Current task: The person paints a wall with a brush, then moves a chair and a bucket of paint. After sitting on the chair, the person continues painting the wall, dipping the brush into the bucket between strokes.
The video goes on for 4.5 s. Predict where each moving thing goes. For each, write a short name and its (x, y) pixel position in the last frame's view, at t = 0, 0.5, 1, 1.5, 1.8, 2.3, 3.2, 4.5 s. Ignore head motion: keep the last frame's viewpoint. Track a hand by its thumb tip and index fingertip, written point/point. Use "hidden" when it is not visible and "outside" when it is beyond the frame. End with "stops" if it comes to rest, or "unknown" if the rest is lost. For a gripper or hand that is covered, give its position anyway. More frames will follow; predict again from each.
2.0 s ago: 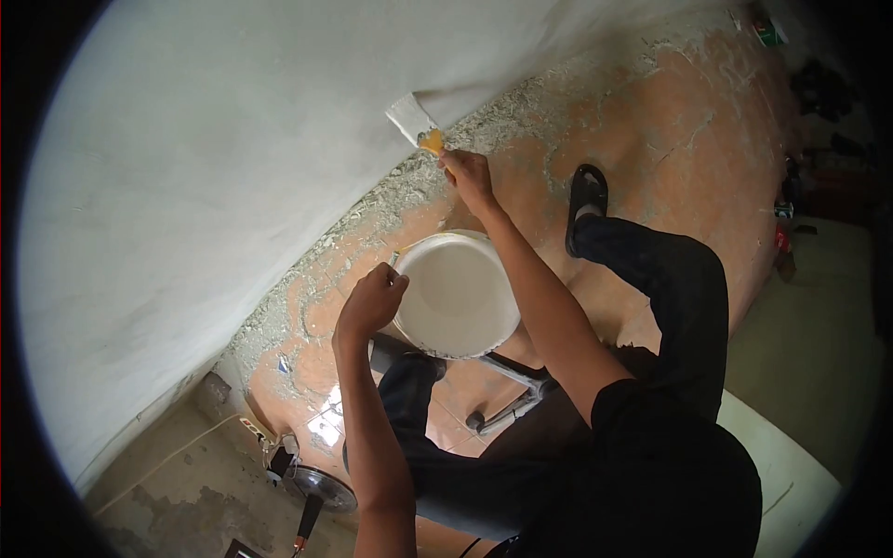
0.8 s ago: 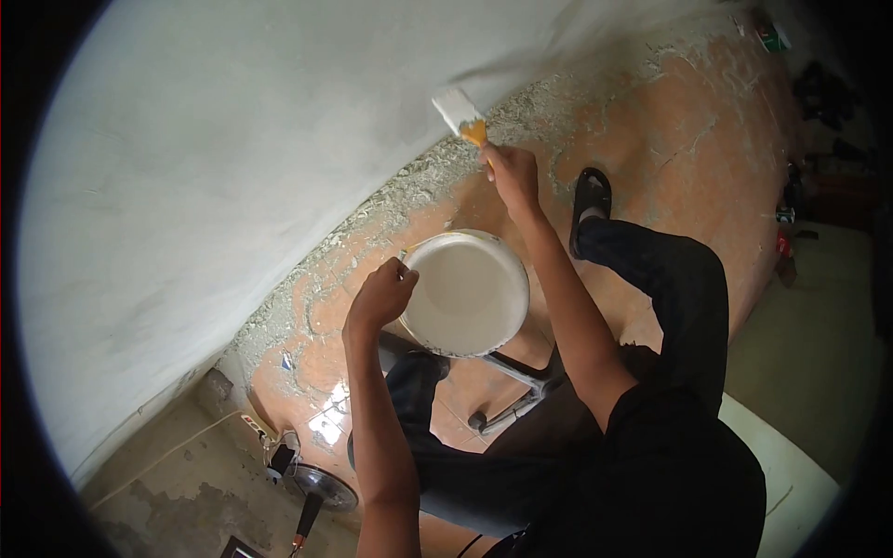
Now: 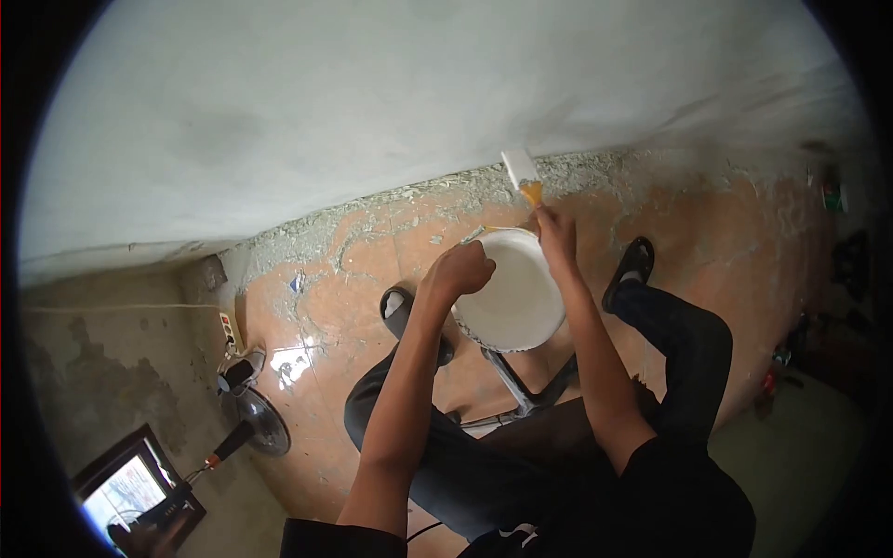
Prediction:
paintbrush with yellow and orange handle: (530, 190) (402, 176) (329, 162) (351, 193) (276, 138) (313, 204) (341, 222) (214, 257)
left hand: (490, 261)/(477, 263) (404, 303)/(399, 307) (399, 290)/(399, 291) (368, 304)/(376, 301) (369, 299)/(379, 295) (368, 300)/(379, 294) (360, 302)/(370, 295) (323, 331)/(333, 324)
right hand: (538, 206)/(531, 221) (411, 188)/(410, 205) (341, 183)/(345, 194) (358, 209)/(367, 218) (284, 163)/(291, 173) (322, 221)/(335, 229) (351, 233)/(361, 235) (224, 264)/(228, 275)

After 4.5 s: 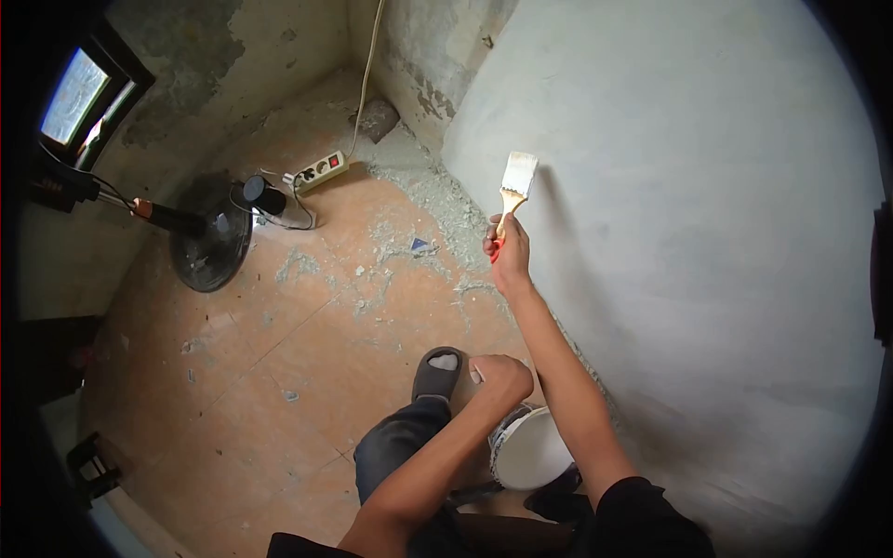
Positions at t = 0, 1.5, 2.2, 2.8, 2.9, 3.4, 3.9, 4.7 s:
paintbrush with yellow and orange handle: (511, 201) hidden outside (535, 54) (508, 71) (494, 52) (720, 47) (747, 68)
left hand: (508, 385)/(506, 381) (539, 379)/(538, 376) (532, 378)/(535, 373) (534, 377)/(535, 374) (539, 380)/(541, 373) (543, 380)/(546, 373) (536, 370)/(537, 367) (533, 364)/(532, 361)
right hand: (507, 219)/(492, 225) outside outside (511, 87)/(513, 83) (504, 80)/(507, 76) (500, 33)/(511, 24) (757, 50)/(765, 48) (753, 94)/(765, 94)

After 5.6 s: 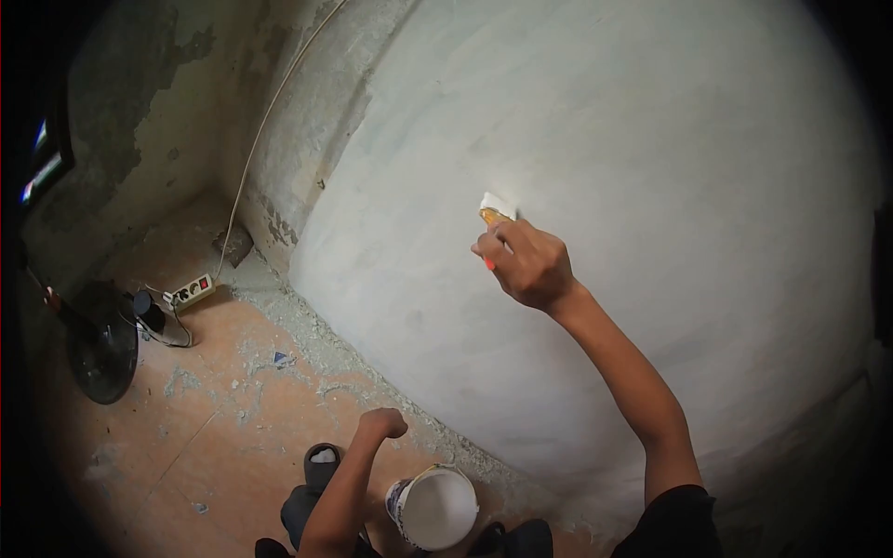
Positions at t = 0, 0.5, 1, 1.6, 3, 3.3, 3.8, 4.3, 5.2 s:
paintbrush with yellow and orange handle: (493, 219) (567, 110) (584, 141) (591, 318) (542, 508) (480, 504) (431, 506) (418, 498) (440, 502)
left hand: (398, 426)/(391, 426) (397, 427)/(393, 426) (402, 425)/(391, 424) (407, 428)/(393, 423) (454, 487)/(444, 481) (415, 497)/(390, 483) (413, 494)/(397, 488) (393, 460)/(376, 466) (443, 481)/(434, 469)
right hand: (482, 244)/(495, 242) (539, 134)/(556, 137) (602, 127)/(615, 128) (586, 348)/(588, 348) (562, 519)/(559, 519) (497, 504)/(495, 506) (435, 506)/(435, 507) (427, 509)/(424, 502) (455, 519)/(456, 512)

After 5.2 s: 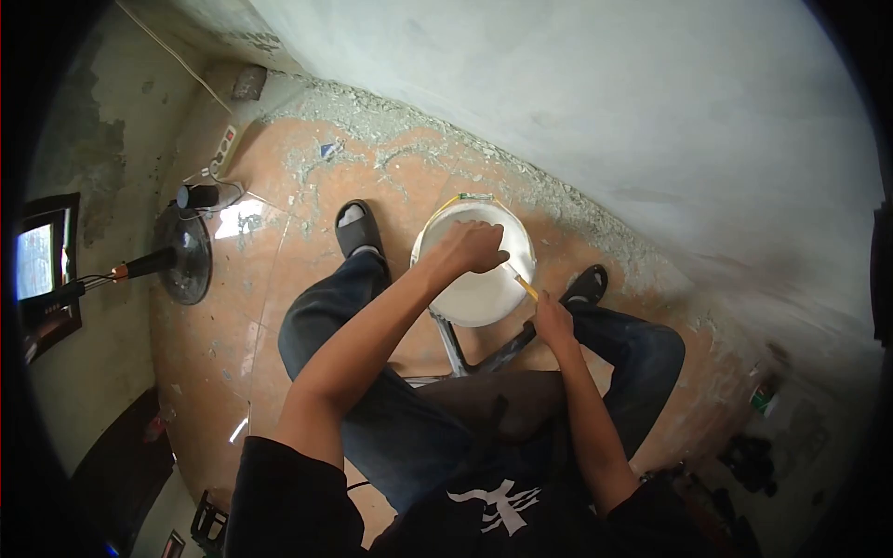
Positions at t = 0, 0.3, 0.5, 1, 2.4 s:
paintbrush with yellow and orange handle: (523, 283) (532, 289) (528, 301) (528, 306) (520, 309)
left hand: (501, 256)/(492, 237) (520, 255)/(510, 240) (504, 272)/(496, 261) (504, 256)/(496, 242) (490, 241)/(495, 231)
right hand: (540, 309)/(543, 298) (540, 300)/(546, 308) (541, 308)/(547, 313) (542, 325)/(551, 320) (531, 323)/(536, 320)

